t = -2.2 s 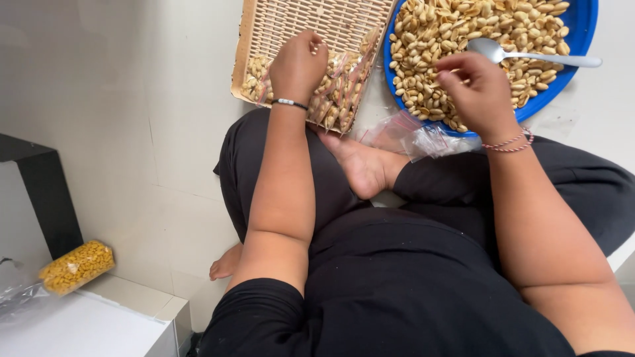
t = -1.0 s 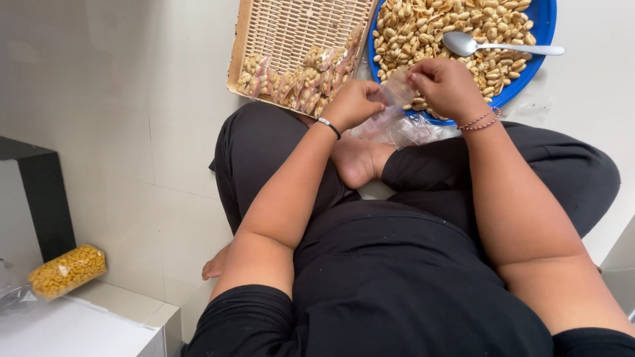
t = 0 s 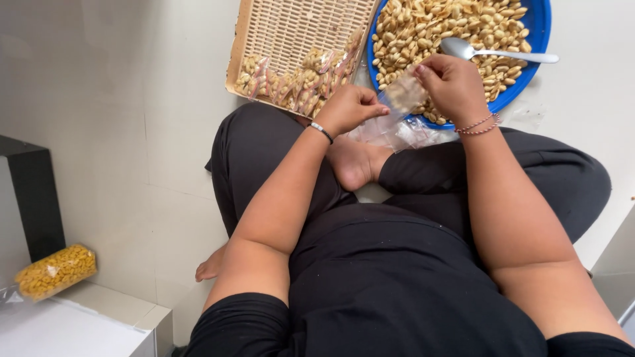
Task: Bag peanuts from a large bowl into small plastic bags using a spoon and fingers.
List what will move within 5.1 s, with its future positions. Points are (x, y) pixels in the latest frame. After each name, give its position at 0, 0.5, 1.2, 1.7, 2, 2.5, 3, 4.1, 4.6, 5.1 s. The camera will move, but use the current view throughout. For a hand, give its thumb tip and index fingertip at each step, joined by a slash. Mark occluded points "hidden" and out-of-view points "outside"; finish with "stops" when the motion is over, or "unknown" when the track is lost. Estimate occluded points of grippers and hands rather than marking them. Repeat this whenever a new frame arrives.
metal spoon: (493, 53) (493, 53) (493, 53) (493, 53) (493, 53) (493, 53) (493, 53) (523, 31) (543, 37) (523, 35)
small clear zip bag: (404, 93) (418, 63) (409, 60) (408, 75) (405, 82) (403, 79) (402, 76) (388, 53) (392, 58) (397, 64)
left hand: (390, 110)/(368, 117) (374, 122)/(377, 86) (405, 63)/(395, 56) (404, 71)/(408, 73) (399, 83)/(394, 90) (412, 97)/(415, 54) (415, 88)/(412, 55) (403, 71)/(391, 40) (407, 74)/(396, 44) (411, 80)/(401, 41)
right hand: (417, 68)/(416, 75) (446, 44)/(442, 52) (426, 63)/(427, 61) (411, 80)/(416, 80) (416, 81)/(414, 83) (418, 75)/(411, 76) (408, 77)/(400, 70) (568, 7)/(552, 14) outside/(556, 27) (565, 3)/(533, 25)

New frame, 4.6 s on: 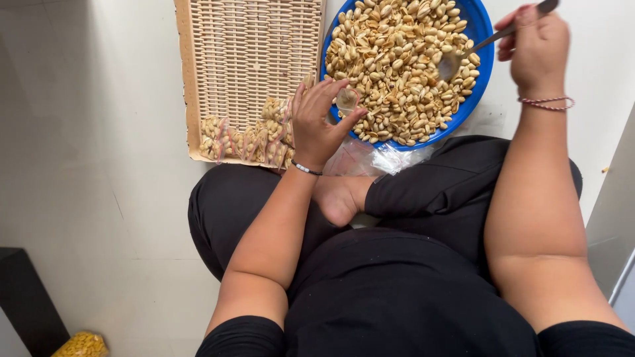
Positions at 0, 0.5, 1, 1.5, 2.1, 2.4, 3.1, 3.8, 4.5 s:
metal spoon: (488, 42) (469, 44) (471, 39) (468, 42) (464, 45) (470, 40) (465, 61) (456, 69) (455, 44)
small clear zip bag: (347, 99) (354, 103) (365, 100) (395, 85) (397, 81) (392, 74) (391, 86) (384, 85) (376, 86)
left hand: (366, 111)/(348, 85) (371, 115)/(352, 82) (386, 108)/(366, 76) (413, 93)/(393, 65) (422, 99)/(393, 67) (414, 92)/(391, 60) (409, 95)/(390, 77) (405, 94)/(385, 70) (391, 91)/(379, 70)
right hand: (527, 1)/(499, 29) (502, 9)/(477, 31) outside/(497, 16) (512, 0)/(477, 26) (506, 5)/(474, 27) (514, 1)/(479, 23) (504, 35)/(472, 46) (500, 44)/(469, 57) (502, 3)/(476, 27)

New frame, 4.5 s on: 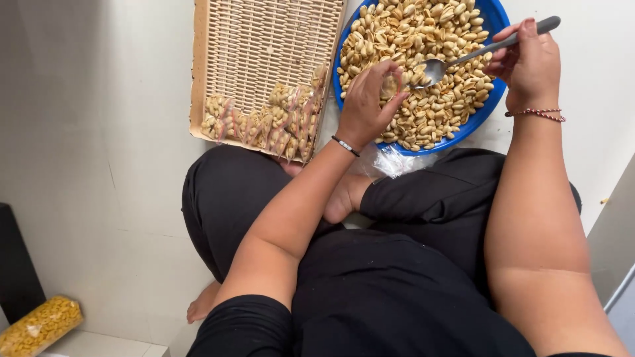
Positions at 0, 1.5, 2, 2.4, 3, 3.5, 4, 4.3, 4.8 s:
metal spoon: (476, 54) (440, 91) (493, 41) (502, 44) (464, 78) (432, 91) (515, 43) (472, 72) (456, 82)
small clear zip bag: (391, 85) (393, 90) (388, 88) (393, 88) (394, 85) (390, 88) (393, 85) (389, 87) (380, 132)
left hand: (406, 92)/(396, 69) (411, 94)/(400, 73) (396, 95)/(394, 67) (404, 98)/(397, 70) (404, 98)/(396, 69) (404, 95)/(396, 66) (393, 96)/(395, 71) (388, 95)/(381, 76) (382, 119)/(387, 112)
right hand: (529, 17)/(499, 38) (466, 93)/(449, 93) (538, 14)/(507, 31) (558, 7)/(524, 28) (508, 65)/(483, 70) (460, 91)/(445, 90) (602, 12)/(562, 24) (504, 62)/(506, 76) (460, 88)/(457, 97)

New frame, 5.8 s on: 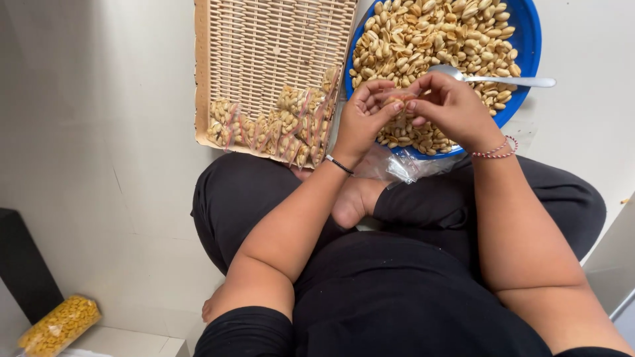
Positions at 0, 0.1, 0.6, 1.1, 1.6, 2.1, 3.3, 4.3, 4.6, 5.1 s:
small clear zip bag: (399, 103) (398, 105) (395, 106) (397, 103) (397, 110) (397, 111) (392, 119) (396, 110) stops
left hand: (402, 102)/(393, 79) (402, 104)/(391, 85) (396, 106)/(395, 92) (398, 105)/(393, 90) (395, 106)/(394, 98) (394, 101)/(394, 96) (392, 101)/(393, 102) (391, 98)/(390, 93) (392, 99)/(389, 97) (393, 99)/(396, 97)
right hand: (408, 105)/(408, 93) (404, 106)/(406, 95) (404, 100)/(405, 92) (399, 109)/(401, 94) (401, 109)/(399, 98) (395, 112)/(397, 102) (396, 110)/(396, 112) (407, 103)/(404, 102) (412, 102)/(412, 105) (407, 102)/(412, 106)

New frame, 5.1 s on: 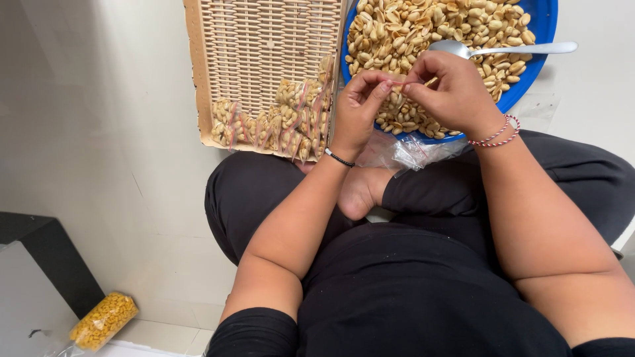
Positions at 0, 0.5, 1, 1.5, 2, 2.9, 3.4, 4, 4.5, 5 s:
small clear zip bag: (396, 94) (397, 94) (402, 76) (395, 68) (404, 77) hidden hidden hidden hidden hidden
small clear zip bag: hidden hidden hidden hidden hidden hidden (371, 148) (379, 93) (394, 106) (381, 102)
left hand: (389, 84)/(393, 81) (393, 86)/(395, 80) (399, 87)/(387, 59) (387, 81)/(382, 68) (400, 88)/(393, 70) (263, 73)/(249, 98) (385, 139)/(376, 93) (381, 101)/(358, 91) (389, 101)/(391, 106) (393, 112)/(380, 68)
right hand: (407, 86)/(411, 89) (402, 83)/(403, 83) (402, 92)/(408, 72) (406, 82)/(411, 59) (408, 87)/(415, 78) (392, 114)/(389, 107) (388, 124)/(389, 126) (396, 89)/(401, 90) (399, 92)/(402, 94) (401, 95)/(394, 95)

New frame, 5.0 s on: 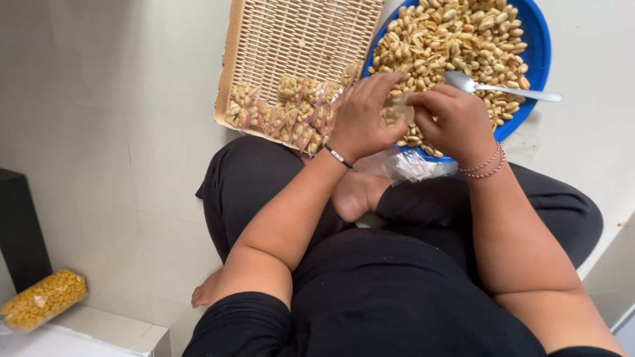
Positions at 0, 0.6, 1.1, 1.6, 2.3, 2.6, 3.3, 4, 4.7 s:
metal spoon: (498, 88) (498, 88) (505, 62) (523, 48) (534, 52) (538, 52) (526, 66) (533, 87) (508, 86)
small clear zip bag: (399, 109) (399, 101) (391, 91) (398, 91) (412, 95) (431, 93) (440, 89) (448, 85) (441, 94)
left hand: (408, 121)/(405, 78) (413, 117)/(406, 84) (407, 107)/(396, 74) (412, 107)/(403, 77) (427, 106)/(417, 79) (447, 102)/(432, 76) (458, 103)/(443, 67) (465, 103)/(453, 68) (460, 102)/(453, 74)
right hand: (418, 106)/(412, 105) (550, 76)/(573, 69) (547, 40)/(522, 47) (576, 25)/(540, 37) (612, 15)/(567, 32) (630, 12)/(579, 29) (598, 36)/(553, 47) (602, 83)/(563, 81) (570, 71)/(533, 75)

